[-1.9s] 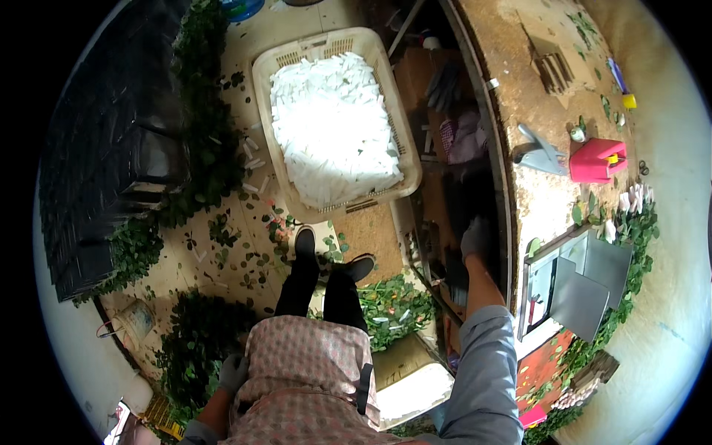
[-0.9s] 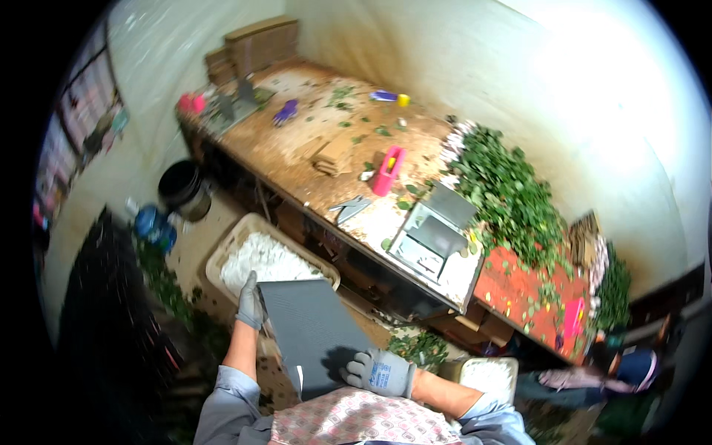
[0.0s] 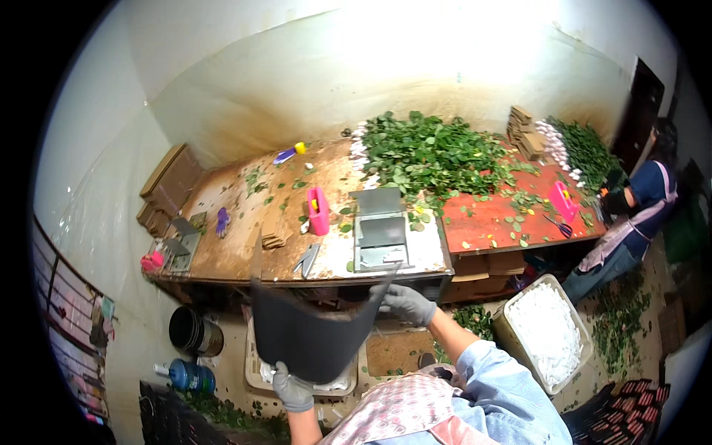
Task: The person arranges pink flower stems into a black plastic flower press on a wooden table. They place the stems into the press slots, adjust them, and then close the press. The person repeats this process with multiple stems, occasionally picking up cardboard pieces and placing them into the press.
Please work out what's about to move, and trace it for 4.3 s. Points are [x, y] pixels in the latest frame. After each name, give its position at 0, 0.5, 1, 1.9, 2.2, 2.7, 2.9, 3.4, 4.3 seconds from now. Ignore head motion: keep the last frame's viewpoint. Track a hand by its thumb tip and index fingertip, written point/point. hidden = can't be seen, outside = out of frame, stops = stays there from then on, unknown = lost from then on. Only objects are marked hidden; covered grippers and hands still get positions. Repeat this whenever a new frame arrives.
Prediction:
black corrugated sheet: [311, 343] [402, 298] [407, 237] [521, 229] [456, 188] [410, 197] [383, 203] [378, 217] [383, 249]
left hand: [278, 363]/[282, 344] [340, 363]/[306, 345] [377, 287]/[385, 278] [426, 311]/[423, 299] [429, 271]/[429, 281] [406, 223]/[411, 230] [376, 221]/[384, 224] [365, 248]/[368, 247] [340, 240]/[344, 235]
right hand: [388, 296]/[377, 289] [436, 290]/[428, 281] [541, 207]/[541, 193] [588, 172]/[581, 160] [534, 149]/[522, 136] [427, 164]/[430, 163] [403, 183]/[407, 183] [381, 192]/[372, 177] [378, 254]/[368, 240]

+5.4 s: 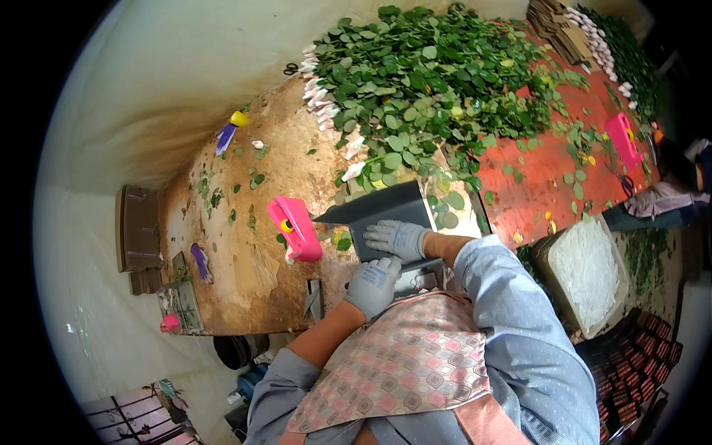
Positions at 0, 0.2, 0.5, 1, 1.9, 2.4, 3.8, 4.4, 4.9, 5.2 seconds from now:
black corrugated sheet: [386, 222] [391, 234] [397, 241] [395, 239] [391, 237] [375, 231] [378, 229] [387, 230] stops
small brown cardboard piece: [253, 278] [253, 278] [253, 278] [253, 278] [253, 278] [253, 278] [277, 256] [392, 241] [387, 245] [385, 245]
left hand: [394, 278]/[398, 266] [395, 258]/[400, 230] [388, 211]/[385, 198] [358, 213]/[349, 211] [344, 215]/[340, 210] [405, 283]/[399, 275] [292, 269]/[278, 258] [380, 264]/[381, 260] [369, 287]/[376, 267] [363, 277]/[370, 260]
right hand: [390, 261]/[368, 244] [387, 262]/[373, 247] [389, 267]/[371, 247] [381, 265]/[364, 244] [380, 263]/[364, 243] [397, 258]/[377, 242] [392, 259]/[372, 235] [391, 237]/[399, 241] [387, 237]/[401, 233] [388, 235]/[396, 230]

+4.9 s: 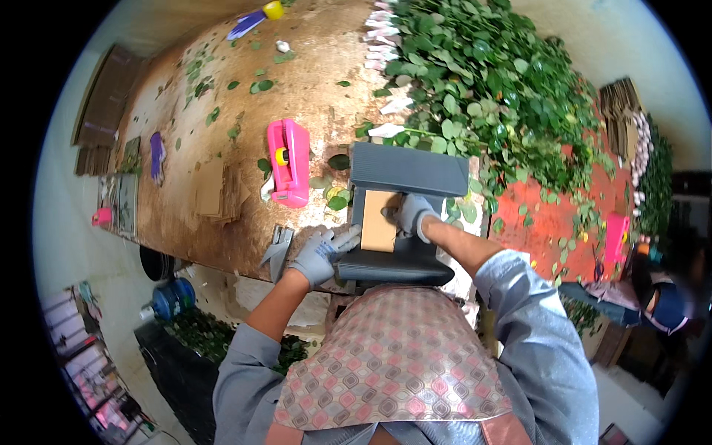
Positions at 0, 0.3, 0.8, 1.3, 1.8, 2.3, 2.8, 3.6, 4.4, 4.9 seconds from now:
pink rose with leafy stem: [456, 141] [456, 141] [456, 141] [463, 141] [526, 83] [601, 77] [449, 222] [438, 251] [436, 250] [447, 251]
white mesh bud sleeve: [386, 130] [386, 130] [386, 130] [386, 130] [432, 9] outside [361, 213] [364, 253] hidden hidden
left hand: [344, 257]/[359, 239] [345, 247]/[360, 232] [360, 238]/[368, 231] [354, 242]/[373, 228] [354, 240]/[374, 226] [360, 238]/[378, 221] [360, 238]/[373, 228] [353, 242]/[358, 236] [263, 290]/[259, 278] [371, 282]/[380, 255]
right hand: [384, 213]/[398, 214] [388, 213]/[396, 209] [378, 215]/[379, 201] [462, 131]/[463, 119] [543, 111]/[542, 99] [609, 94]/[604, 75] [466, 240]/[466, 237] [392, 245]/[379, 235] [384, 248]/[377, 245] [382, 244]/[375, 239]

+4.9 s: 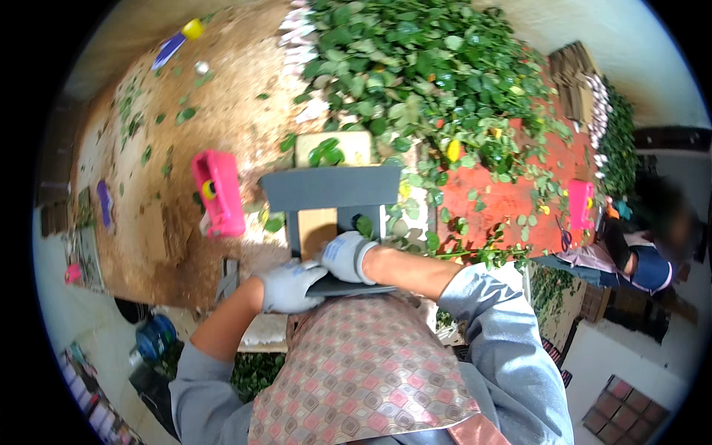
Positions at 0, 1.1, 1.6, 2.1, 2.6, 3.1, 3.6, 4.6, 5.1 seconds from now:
pink rose with leafy stem: [395, 254] [438, 272] hidden hidden hidden hidden hidden hidden hidden
pink rose with leafy stem: hidden [434, 156] [392, 227] [391, 228] [392, 241] [390, 236] [396, 236] hidden hidden
pink rose with leafy stem: hidden hidden hidden hidden hidden hidden hidden [389, 47] outside
white mesh bud sleeve: [311, 111] hidden [303, 236] [312, 249] [313, 253] [281, 257] [249, 262] stops
white mesh bud sleeve: hidden hidden hidden hidden hidden hidden hidden [289, 48] [107, 78]
left hand: [320, 301]/[325, 271] [309, 291]/[312, 265] [325, 296]/[327, 273] [324, 299]/[326, 280] [301, 258]/[297, 248] [259, 299]/[254, 268] [324, 297]/[328, 261] [310, 303]/[319, 264] [306, 294]/[320, 257]
right hand: [324, 260]/[317, 255] [415, 179]/[424, 167] [424, 244]/[421, 230] [336, 245]/[328, 237] [335, 248]/[320, 236] [333, 252]/[321, 243] [326, 250]/[312, 240] [377, 44]/[378, 40] outside

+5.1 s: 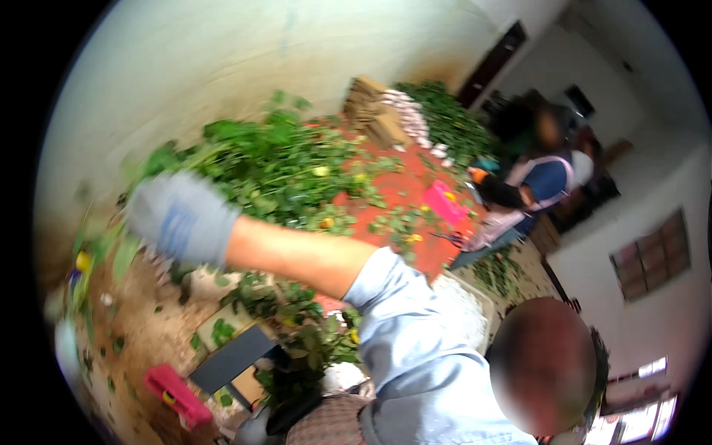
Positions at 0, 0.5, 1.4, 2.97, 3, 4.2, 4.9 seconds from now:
pink rose with leafy stem: [167, 195] [335, 330] [307, 352] hidden hidden hidden hidden
pink rose with leafy stem: hidden hidden hidden [188, 234] [188, 234] [264, 355] [292, 350]
white mesh bud sleeve: hidden [243, 402] [263, 394] [208, 429] stops
white mesh bud sleeve: hidden hidden hidden hidden hidden [216, 419] [239, 386]
left hand: [282, 434]/[272, 404] [279, 429]/[271, 406] [291, 430]/[277, 403] [269, 428]/[274, 411] stops
right hand: [154, 231]/[157, 225] [292, 361]/[294, 354] [271, 384]/[259, 384] [199, 239]/[191, 235] [197, 229]/[190, 225] [288, 346]/[278, 338] [255, 379]/[240, 371]

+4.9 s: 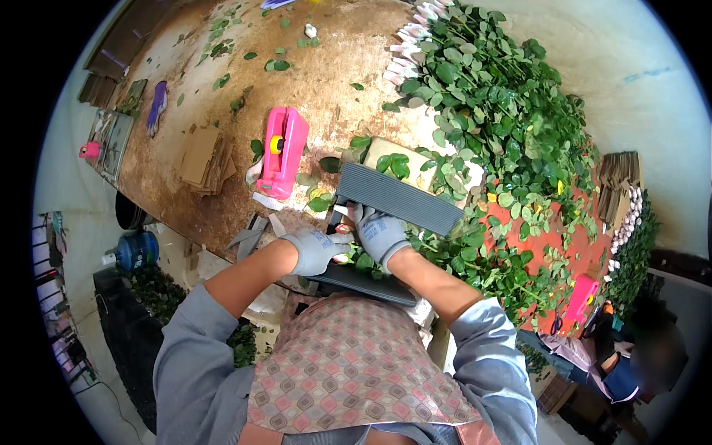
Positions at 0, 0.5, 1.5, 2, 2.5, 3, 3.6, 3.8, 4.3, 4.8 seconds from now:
pink rose with leafy stem: hidden hidden hidden [470, 84] [629, 72] [558, 161] [430, 232] [426, 236] [419, 242] [421, 240]
white mesh bud sleeve: [346, 211] [338, 208] [296, 214] [296, 214] [296, 214] [296, 214] [296, 214] [296, 214] hidden hidden
white mesh bud sleeve: hidden hidden hidden [397, 75] [432, 83] [488, 102] [357, 205] [354, 208] [346, 208] [338, 205]
left hand: [321, 258]/[348, 252] [329, 217]/[331, 213] [335, 260]/[350, 241] [327, 262]/[346, 246] [326, 254]/[349, 239] [333, 252]/[355, 234] [330, 253]/[356, 236] [329, 254]/[352, 238] [332, 229]/[348, 216] [311, 205]/[314, 197]
right hand: [364, 222]/[360, 203] [370, 225]/[366, 213] [446, 91]/[441, 73] [464, 91]/[466, 88] [622, 107]/[626, 90] [573, 191]/[571, 174] [435, 245]/[437, 240] [414, 253]/[418, 246] [362, 220]/[362, 208] [360, 215]/[363, 200]

